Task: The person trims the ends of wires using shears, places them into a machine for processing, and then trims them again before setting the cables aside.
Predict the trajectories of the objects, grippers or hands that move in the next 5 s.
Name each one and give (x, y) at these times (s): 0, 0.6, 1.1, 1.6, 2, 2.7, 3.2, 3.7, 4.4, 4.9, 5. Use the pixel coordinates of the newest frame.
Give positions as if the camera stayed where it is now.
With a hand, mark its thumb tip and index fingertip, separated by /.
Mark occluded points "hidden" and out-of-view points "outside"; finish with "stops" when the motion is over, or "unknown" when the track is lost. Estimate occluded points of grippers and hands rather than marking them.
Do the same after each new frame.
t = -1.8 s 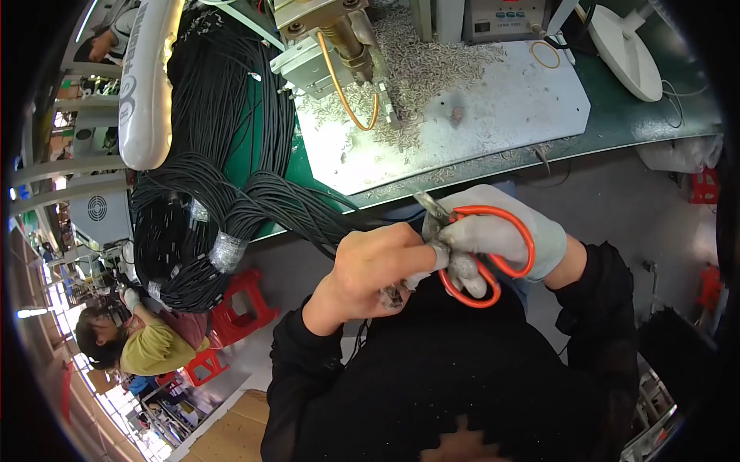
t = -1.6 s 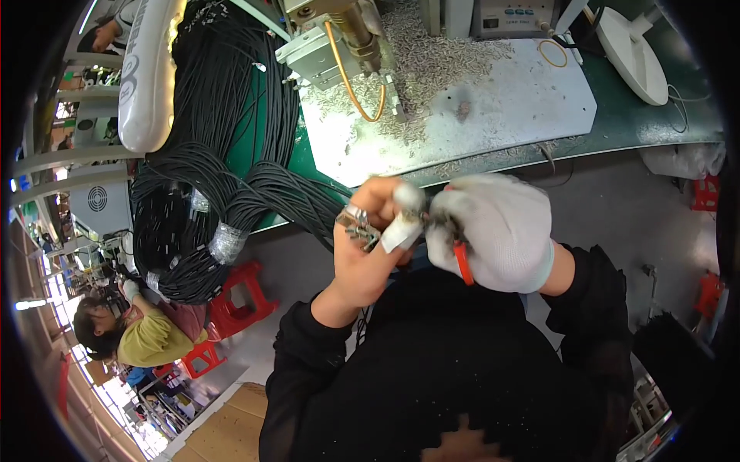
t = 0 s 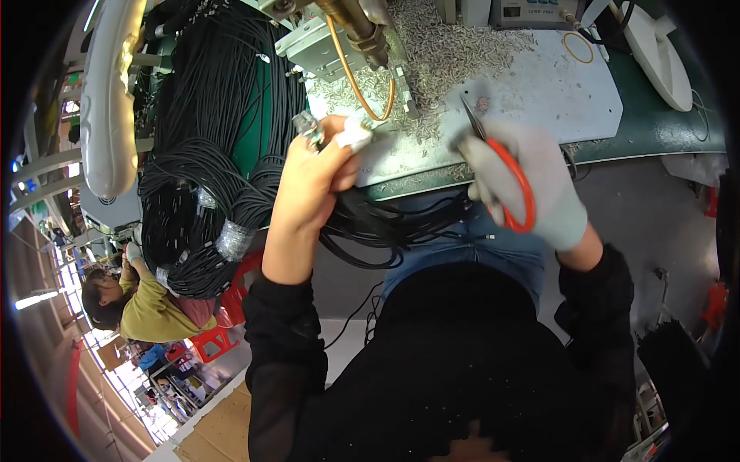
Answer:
red-handled shears: (497, 156) (442, 79) (442, 76) (443, 78) (479, 96) (509, 146) (462, 111) (464, 110) (495, 93) (441, 75) (439, 77)
bunch of black cables with metal connectors: (358, 217) (353, 183) (351, 191) (356, 200) (351, 213) (351, 222) (344, 222) (347, 223) (359, 212) (353, 187) (351, 189)
left hand: (355, 136)/(356, 138) (377, 95)/(371, 100) (375, 97)/(369, 107) (381, 94)/(376, 100) (363, 123)/(360, 128) (364, 144)/(356, 147) (363, 146)/(356, 147) (359, 142)/(354, 144) (375, 111)/(375, 109) (375, 100)/(372, 103) (371, 102)/(369, 105)
right hand: (465, 146)/(466, 167) (406, 89)/(423, 100) (411, 99)/(408, 89) (406, 81)/(430, 99) (447, 92)/(468, 102) (451, 96)/(478, 88) (448, 102)/(481, 96) (454, 101)/(487, 93) (450, 102)/(492, 126) (407, 78)/(432, 99) (406, 79)/(430, 99)

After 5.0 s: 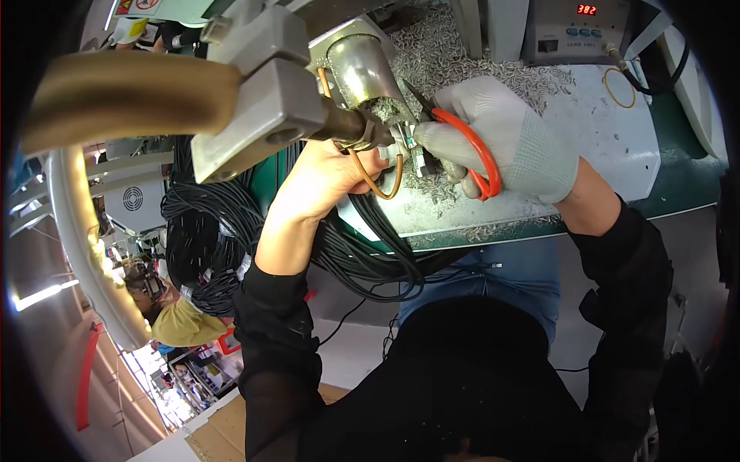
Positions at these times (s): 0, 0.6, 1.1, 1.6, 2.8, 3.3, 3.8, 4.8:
red-handled shears: (459, 129) (456, 130) (471, 168) (529, 260) (538, 300) (503, 281) (493, 309) (480, 296)
bunch of black cables with metal connectors: (364, 243) (367, 242) (378, 261) (323, 264) (321, 266) (327, 270) (327, 284) (324, 271)
left hand: (386, 150)/(385, 150) (373, 150)/(380, 132) (362, 166)/(381, 173) (450, 272)/(456, 250) (449, 293)/(459, 273) (453, 297)/(453, 262) (435, 308)/(441, 303) (447, 254)/(426, 250)
right hand: (421, 135)/(448, 154) (420, 141)/(448, 158) (444, 199)/(470, 201) (503, 270)/(511, 276) (501, 321)/(507, 304) (462, 285)/(489, 269) (461, 313)/(471, 310) (470, 279)/(476, 262)

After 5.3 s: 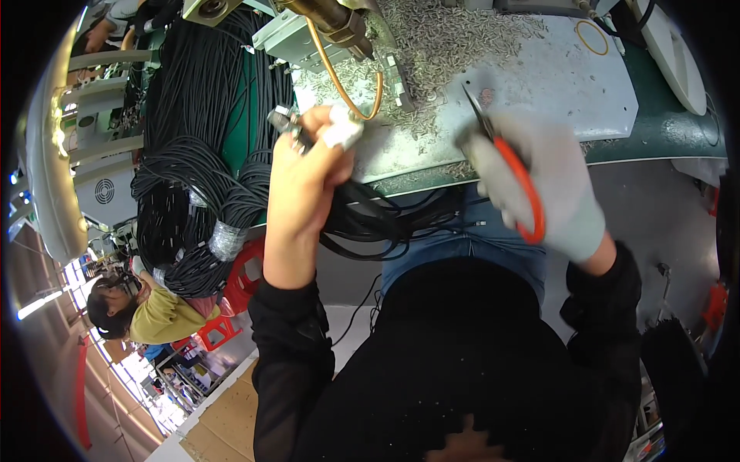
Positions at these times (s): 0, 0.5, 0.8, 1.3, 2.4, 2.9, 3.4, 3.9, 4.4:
red-handled shears: (506, 156) (445, 63) (443, 68) (441, 66) (505, 205) (508, 208) (469, 260) (482, 224) (488, 235)
bunch of black cables with metal connectors: (361, 215) (350, 185) (352, 188) (351, 195) (326, 216) (320, 207) (321, 215) (301, 207) (294, 207)
left hand: (352, 127)/(351, 127) (377, 82)/(368, 85) (384, 95)/(365, 92) (374, 84)/(364, 92) (433, 225)/(436, 191) (428, 235)/(432, 200) (424, 241)/(432, 228) (424, 213)/(416, 199) (421, 194)/(407, 189)
right hand: (471, 144)/(472, 145) (404, 68)/(426, 90) (402, 75)/(429, 94) (399, 69)/(426, 93) (475, 202)/(497, 195) (481, 197)/(499, 204) (459, 234)/(462, 222) (500, 200)/(492, 183) (483, 229)/(488, 212)

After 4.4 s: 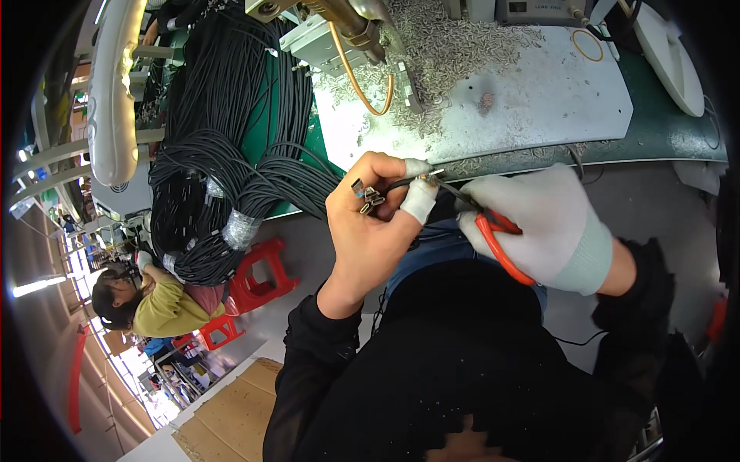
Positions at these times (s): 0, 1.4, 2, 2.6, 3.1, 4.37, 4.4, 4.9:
red-handled shears: (486, 224) (471, 208) (474, 208) (449, 66) (447, 71) (543, 108) (553, 107) (507, 150)
bunch of black cables with metal connectors: (310, 191) (318, 193) (315, 191) (362, 179) (369, 170) (369, 196) (369, 199) (316, 178)
left hand: (425, 185)/(412, 180) (436, 174)/(416, 173) (415, 162)/(407, 160) (383, 82)/(379, 87) (390, 97)/(361, 107) (339, 115)/(351, 111) (350, 135)/(368, 125) (444, 184)/(422, 154)
right hand: (481, 218)/(486, 202) (450, 199)/(459, 182) (450, 198)/(447, 201) (414, 69)/(438, 94) (411, 78)/(436, 93) (496, 89)/(506, 86) (508, 95)/(519, 90) (467, 162)/(485, 173)

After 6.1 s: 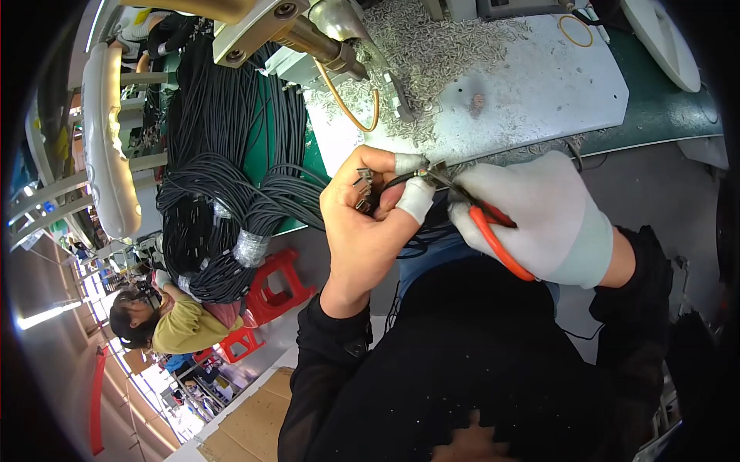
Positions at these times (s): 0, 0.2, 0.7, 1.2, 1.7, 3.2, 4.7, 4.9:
red-handled shears: (481, 218) (480, 221) (483, 209) (433, 77) (435, 81) (551, 125) (459, 227) (469, 237)
bunch of black cables with metal connectors: (306, 203) (309, 205) (394, 226) (362, 200) (358, 193) (386, 220) (298, 211) (298, 210)
left hand: (423, 182)/(404, 172) (427, 174)/(403, 167) (395, 163)/(383, 154) (368, 105)/(368, 103) (369, 116)/(364, 111) (357, 183)/(366, 152) (410, 201)/(390, 191) (412, 193)/(392, 187)
right hand: (471, 216)/(483, 201) (455, 229)/(475, 218) (469, 185)/(477, 176) (401, 100)/(417, 101) (398, 95)/(413, 104) (507, 134)/(508, 122) (465, 209)/(463, 186) (462, 237)/(460, 214)

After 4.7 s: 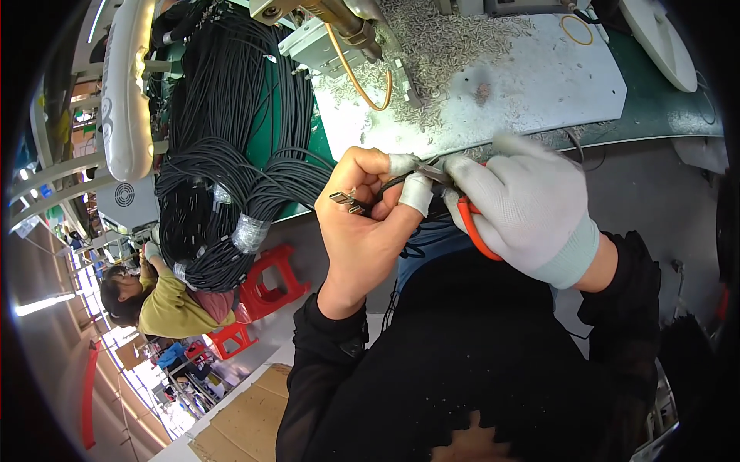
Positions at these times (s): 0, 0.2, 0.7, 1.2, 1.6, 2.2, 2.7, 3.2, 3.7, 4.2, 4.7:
red-handled shears: (466, 208) (475, 220) (477, 213) (443, 65) (440, 63) (437, 64) (516, 161) (516, 181) (481, 209) (477, 197) (476, 199)
bunch of black cables with metal connectors: (305, 188) (306, 188) (324, 187) (367, 190) (365, 177) (368, 180) (318, 182) (336, 192) (329, 182) (309, 181) (323, 186)
left hand: (418, 182)/(399, 171) (420, 174)/(400, 167) (424, 164)/(408, 156) (380, 86)/(378, 91) (386, 97)/(377, 99) (376, 98)/(372, 106) (401, 171)/(410, 172) (459, 199)/(448, 170) (438, 200)/(428, 171) (430, 169)/(410, 156) (445, 162)/(426, 151)
right hand: (471, 191)/(471, 167) (468, 219)/(467, 196) (464, 195)/(471, 184) (414, 79)/(437, 88) (409, 78)/(430, 88) (417, 83)/(427, 92) (498, 139)/(507, 133) (488, 175)/(505, 163) (470, 196)/(473, 182) (478, 187)/(480, 162) (471, 179)/(475, 160)

